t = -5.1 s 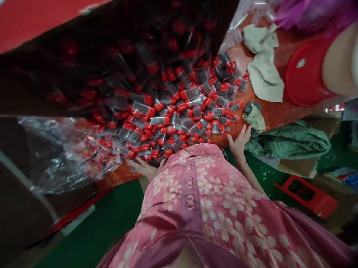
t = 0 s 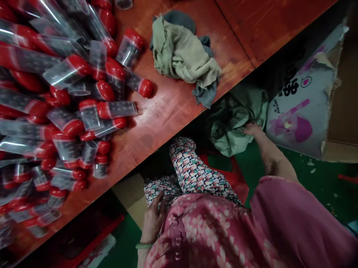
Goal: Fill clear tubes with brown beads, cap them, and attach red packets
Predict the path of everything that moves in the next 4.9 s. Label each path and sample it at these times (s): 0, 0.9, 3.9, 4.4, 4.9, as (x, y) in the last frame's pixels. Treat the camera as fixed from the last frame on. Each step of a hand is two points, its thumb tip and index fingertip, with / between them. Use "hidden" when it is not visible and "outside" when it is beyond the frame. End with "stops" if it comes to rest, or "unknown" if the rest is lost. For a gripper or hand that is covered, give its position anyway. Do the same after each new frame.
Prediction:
green woven sack: (235, 121) (221, 135) stops
white printed cardboard box: (313, 97) outside hidden (275, 104) (249, 166)
left hand: (164, 200)/(165, 195) (169, 188)/(170, 179) unknown
right hand: (240, 124)/(243, 122) (331, 131)/(338, 134) unknown

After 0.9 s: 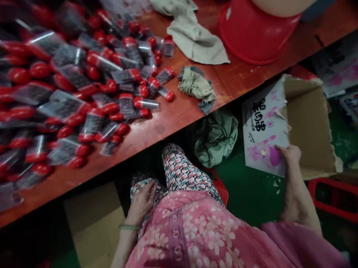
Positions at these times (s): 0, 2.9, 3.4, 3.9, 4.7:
white printed cardboard box: (291, 127) hidden (242, 118) (228, 154) hidden
empty brown cardboard box: (95, 223) hidden hidden (97, 218) (96, 244)

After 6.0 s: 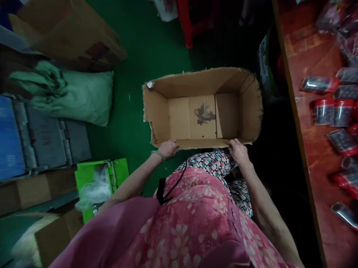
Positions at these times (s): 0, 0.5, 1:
left hand: (180, 153)/(179, 148) (208, 130)/(206, 127) (215, 136)/(213, 132)

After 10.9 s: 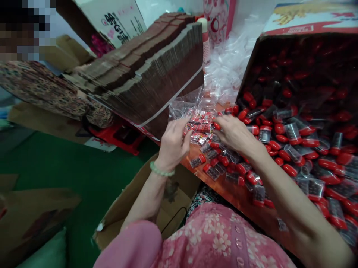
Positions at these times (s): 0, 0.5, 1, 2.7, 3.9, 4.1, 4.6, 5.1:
clear plastic bag of red packets: (195, 119) (191, 119) (190, 114) (207, 110) (207, 110) (207, 111) (204, 110) (201, 110)
bundle of red packets: hidden hidden hidden hidden (200, 115) (199, 130) (199, 136) (197, 130)
left hand: (190, 130)/(190, 119) (186, 129)/(189, 116) (192, 123)/(195, 107) (182, 144)/(183, 146) (191, 139)/(189, 127) (193, 142)/(191, 136) (181, 140)/(184, 141) (178, 140)/(178, 139)
right hand: (214, 131)/(213, 127) (207, 121)/(204, 121) (201, 121)/(199, 123) (201, 131)/(200, 126) (196, 119)/(198, 115) (201, 135)/(200, 128) (203, 142)/(199, 134) (198, 136)/(198, 127)

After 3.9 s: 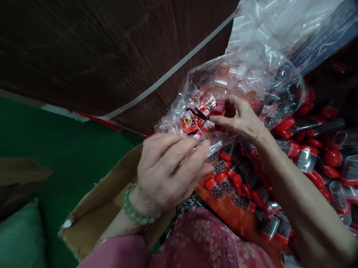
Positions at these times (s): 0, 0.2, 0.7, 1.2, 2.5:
clear plastic bag of red packets: (224, 100) (226, 103) (221, 100) (217, 100) (204, 99)
bundle of red packets: (218, 109) (211, 132) (208, 141) (207, 131) (229, 138)
left hand: (208, 164)/(210, 145) (203, 157)/(201, 146) (184, 148)/(187, 148) (178, 146)/(178, 145) (199, 181)/(189, 157)
right hand: (210, 116)/(214, 108) (214, 141)/(212, 129) (215, 152)/(209, 137) (209, 142)/(208, 126) (243, 115)/(216, 134)

